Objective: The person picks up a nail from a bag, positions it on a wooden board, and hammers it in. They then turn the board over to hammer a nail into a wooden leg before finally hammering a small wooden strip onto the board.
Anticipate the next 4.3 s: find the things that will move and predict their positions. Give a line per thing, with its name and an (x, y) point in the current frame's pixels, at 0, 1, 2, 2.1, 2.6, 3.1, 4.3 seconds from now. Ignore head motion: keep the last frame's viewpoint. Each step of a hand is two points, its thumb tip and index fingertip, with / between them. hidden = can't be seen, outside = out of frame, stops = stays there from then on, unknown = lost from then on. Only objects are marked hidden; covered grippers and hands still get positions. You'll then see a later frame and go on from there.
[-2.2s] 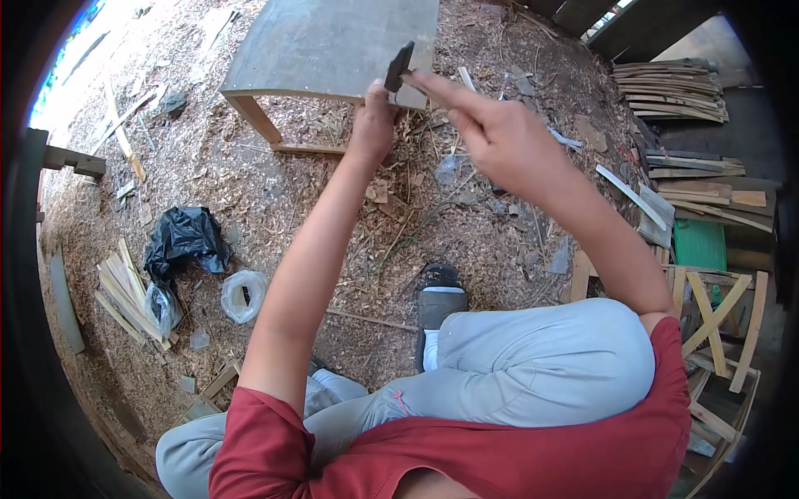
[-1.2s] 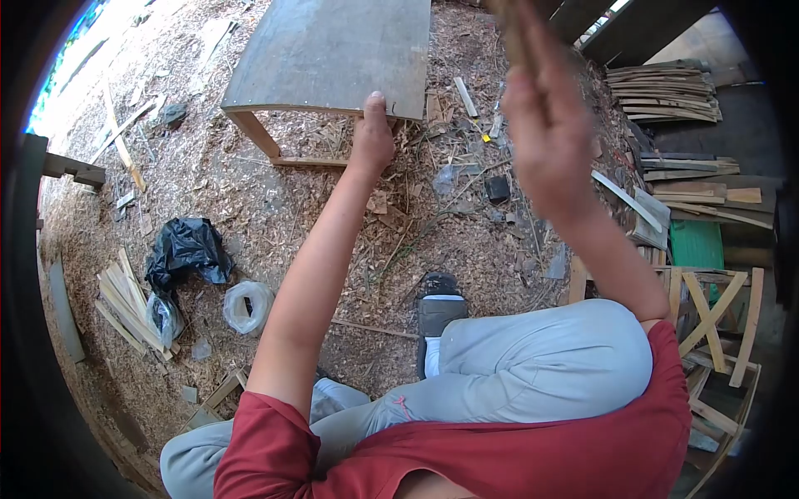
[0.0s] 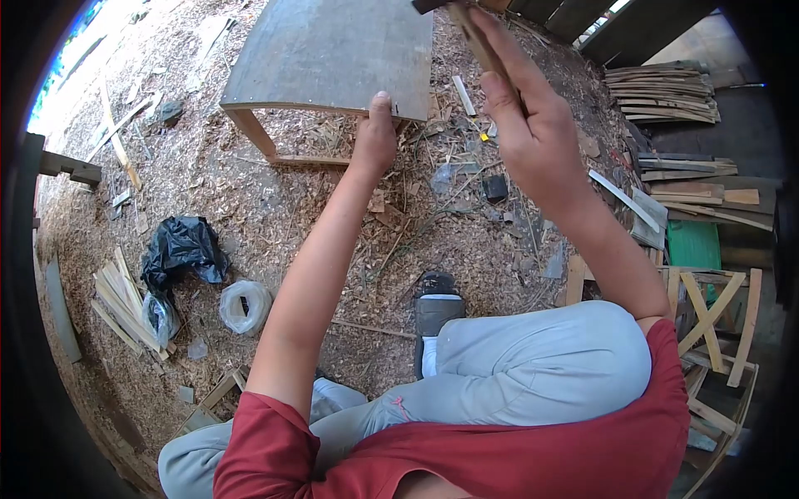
hammer with wooden handle: (482, 50) (401, 76) (380, 91) (378, 79) (379, 73) (397, 56) (351, 101)
gray board on wooden leg frame: (335, 52) (335, 52) (328, 48) (326, 48) (321, 48) (323, 50) (320, 65)
bent nail: (396, 109) hidden hidden hidden hidden (384, 93) (328, 152)
left hand: (381, 91)/(409, 101) (368, 89)/(405, 93) (368, 90)/(403, 91) (365, 87)/(405, 91) (362, 86)/(398, 90) (356, 83)/(397, 100) (312, 163)/(328, 156)
right hand: (484, 86)/(469, 23) (403, 107)/(420, 111) (391, 109)/(409, 107) (386, 103)/(402, 103) (381, 95)/(393, 97) (385, 81)/(397, 88) (332, 140)/(328, 138)

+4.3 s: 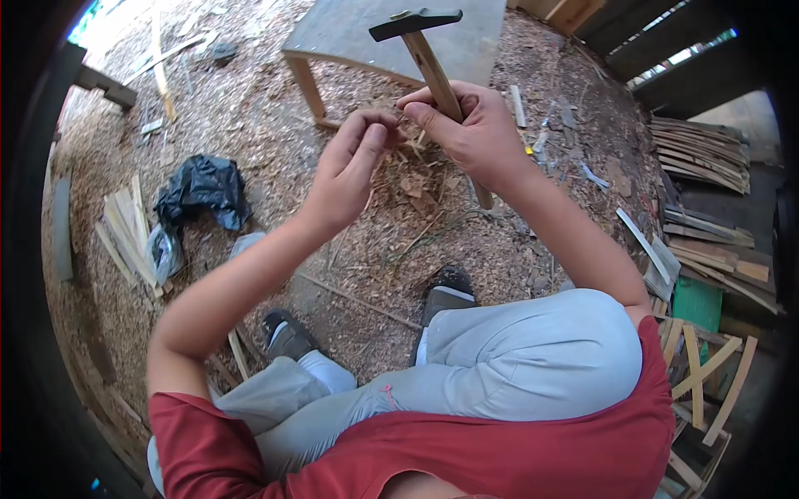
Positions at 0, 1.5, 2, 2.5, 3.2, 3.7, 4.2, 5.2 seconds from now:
hammer with wooden handle: (436, 77) (258, 223) (263, 224) (267, 225) (265, 224) (267, 198) (503, 45) (540, 108)
small dark nail: hidden hidden hidden hidden hidden (236, 246) (306, 143) (458, 86)
left hand: (381, 126)/(396, 125) (254, 264)/(250, 262) (252, 261)/(250, 258) (249, 265)/(251, 262) (256, 259)/(254, 256) (231, 248)/(230, 245) (299, 152)/(299, 144) (451, 83)/(452, 75)
right hand: (408, 109)/(402, 107) (266, 247)/(271, 236) (268, 248)/(273, 238) (270, 248)/(274, 239) (269, 247)/(274, 239) (269, 222)/(277, 216) (470, 62)/(471, 66) (521, 112)/(513, 107)

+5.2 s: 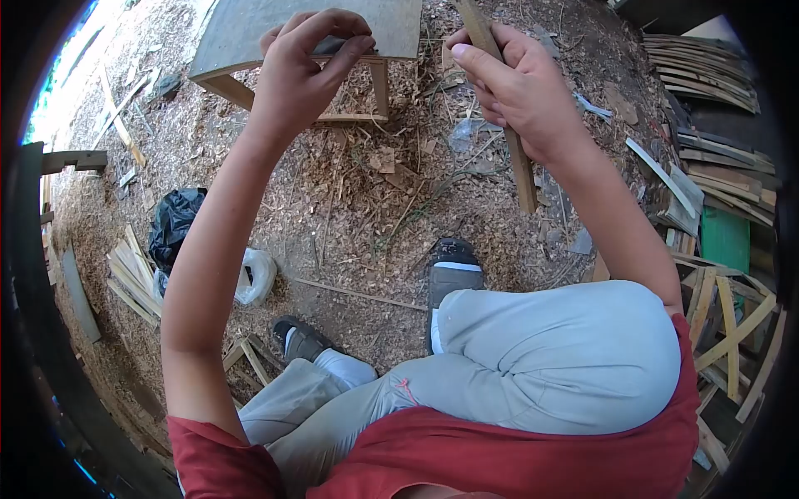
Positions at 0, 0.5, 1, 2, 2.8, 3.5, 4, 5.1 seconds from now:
hammer with wooden handle: (482, 37) (465, 42) (461, 43) (449, 30) (442, 33) (435, 41) (456, 16) (426, 42)
left hand: (363, 43)/(362, 33) (364, 43)/(362, 31) (364, 45)/(363, 33) (369, 48)/(365, 27) (371, 50)/(346, 18) (367, 49)/(340, 22) stops
right hand: (455, 49)/(447, 47) (439, 56)/(432, 52) (437, 58)/(428, 53) (450, 43)/(437, 25) (460, 60)/(421, 16) (458, 56)/(423, 19) (463, 43)/outside (457, 50)/(421, 6)

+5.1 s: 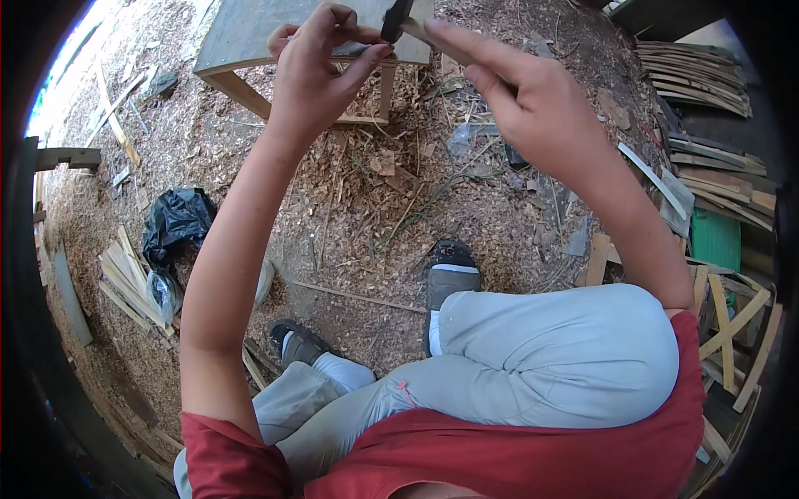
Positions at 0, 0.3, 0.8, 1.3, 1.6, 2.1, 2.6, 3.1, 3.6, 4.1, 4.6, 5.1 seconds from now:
hammer with wooden handle: (447, 47) (455, 28) (462, 29) (466, 20) (488, 24) (458, 45) (451, 47) (464, 13) (479, 7) (450, 34) (511, 5) (462, 24)
left hand: (381, 51)/(357, 27) (378, 51)/(354, 28) (379, 52)/(355, 28) (380, 53)/(359, 25) (380, 54)/(359, 27) (378, 51)/(359, 27) (365, 3)/outside (367, 6)/outside unknown
right hand: (475, 57)/(445, 12) (486, 45)/outside (476, 64)/(446, 17) (496, 42)/outside (491, 51)/(463, 2) (473, 71)/(442, 32) (468, 69)/(439, 28) (482, 51)/outside (501, 39)/outside (478, 62)/(443, 17) (516, 37)/outside (483, 58)/(457, 5)

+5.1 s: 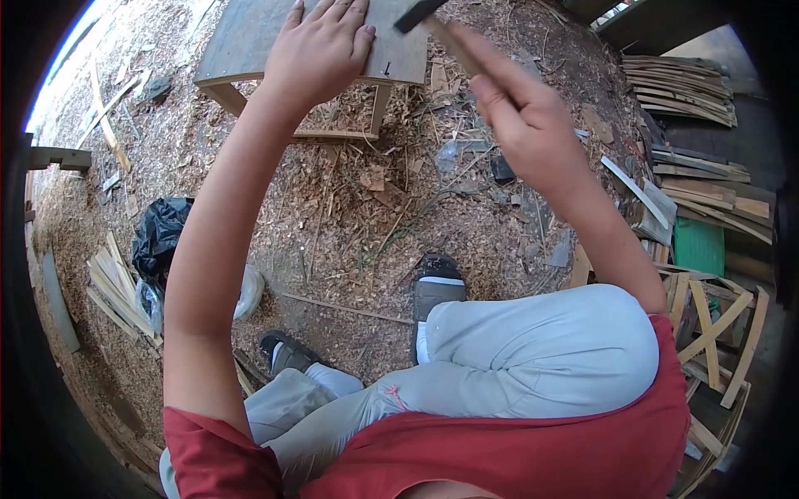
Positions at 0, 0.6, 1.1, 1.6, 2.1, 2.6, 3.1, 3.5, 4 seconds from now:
hammer with wooden handle: (459, 52) (519, 32) (439, 76) (495, 31) (438, 74) (473, 29) (537, 28) (469, 52) (442, 64)
right hand: (477, 86)/(456, 34) (505, 66)/outside (471, 89)/(442, 42) (489, 62)/(466, 10) (456, 97)/(426, 55) (483, 73)/(462, 20) (526, 47)/outside (505, 69)/(494, 11) (462, 90)/(430, 40)

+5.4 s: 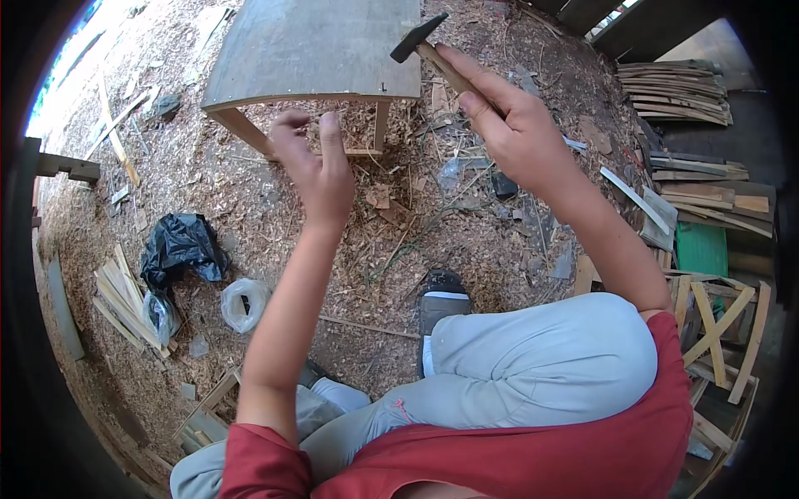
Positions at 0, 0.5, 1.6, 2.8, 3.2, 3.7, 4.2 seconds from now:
hammer with wooden handle: (452, 76) (444, 88) (428, 106) (272, 149) (280, 126) (297, 87) (284, 120)
gray board on wooden leg frame: (320, 45) (325, 52) (248, 91) (219, 103) (213, 112) stops
small dark nail: (383, 87) (383, 87) (249, 162) (222, 182) stops
left hand: (342, 108)/(317, 103) (368, 81)/(399, 76) (235, 127)/(281, 111) (237, 136)/(283, 112) stops
right hand: (463, 96)/(444, 52) (459, 111)/(438, 70) (446, 134)/(424, 91) (299, 155)/(253, 128) (310, 150)/(272, 111) (312, 126)/(274, 74) (312, 143)/(274, 105)

